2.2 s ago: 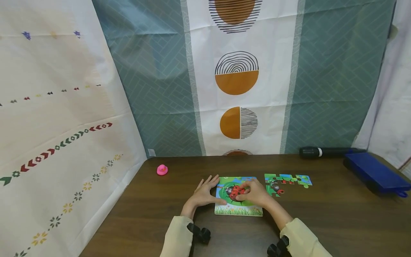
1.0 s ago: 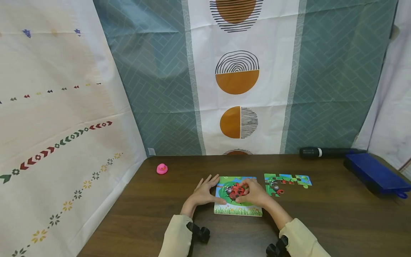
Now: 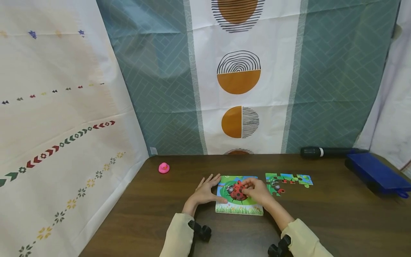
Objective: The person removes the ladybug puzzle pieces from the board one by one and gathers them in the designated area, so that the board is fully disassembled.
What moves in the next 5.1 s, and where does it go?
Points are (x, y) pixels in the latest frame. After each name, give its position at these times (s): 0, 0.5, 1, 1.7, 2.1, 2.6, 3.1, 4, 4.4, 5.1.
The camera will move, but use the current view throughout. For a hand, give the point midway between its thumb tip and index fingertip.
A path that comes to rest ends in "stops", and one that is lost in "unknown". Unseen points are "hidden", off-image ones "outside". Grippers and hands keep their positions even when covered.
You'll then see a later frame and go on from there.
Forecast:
red spotted ladybug body puzzle piece: (239, 189) (239, 188) (266, 179) (289, 188) stops
right hand: (240, 190) (241, 186) (268, 176) (292, 186) (293, 187) (294, 189) (293, 189) (246, 188) (243, 195) (243, 196)

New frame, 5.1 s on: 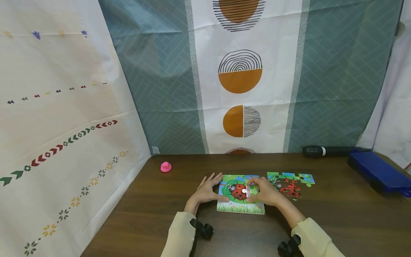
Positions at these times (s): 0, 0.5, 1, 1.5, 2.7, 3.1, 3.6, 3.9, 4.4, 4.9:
green edge puzzle piece with red tab: (253, 191) (253, 190) (253, 191) (253, 190) (268, 172) (304, 175) (313, 188) (313, 188) (312, 190) (311, 191)
right hand: (245, 195) (246, 194) (248, 195) (248, 194) (265, 173) (302, 171) (313, 185) (312, 187) stops

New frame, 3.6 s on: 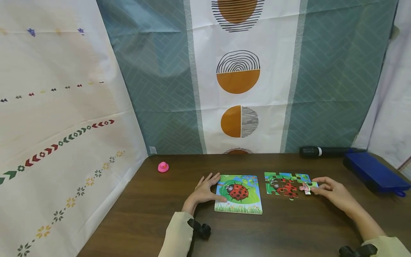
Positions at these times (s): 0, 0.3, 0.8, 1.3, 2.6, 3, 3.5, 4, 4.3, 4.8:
right hand: (310, 184) (309, 187) (308, 190) (309, 189) (231, 190) (225, 198) (225, 203) (225, 200) (226, 197) (227, 196)

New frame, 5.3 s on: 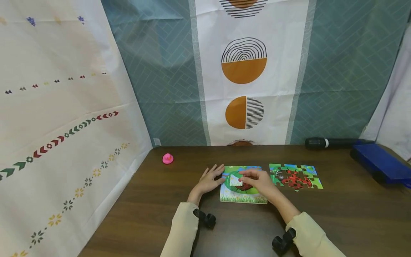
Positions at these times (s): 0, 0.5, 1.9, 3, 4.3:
grass corner puzzle piece: (236, 179) (264, 178) (279, 194) stops
right hand: (239, 176) (265, 174) (281, 193) (281, 190) (242, 196)

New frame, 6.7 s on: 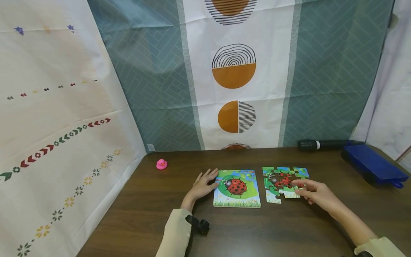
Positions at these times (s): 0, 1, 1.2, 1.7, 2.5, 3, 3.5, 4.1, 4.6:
grass edge puzzle piece: (291, 192) (291, 197) (291, 197) (291, 202) (292, 200) stops
right hand: (291, 186) (293, 192) (293, 194) (294, 195) (294, 194) (275, 186) (243, 188) (243, 194) (243, 195)

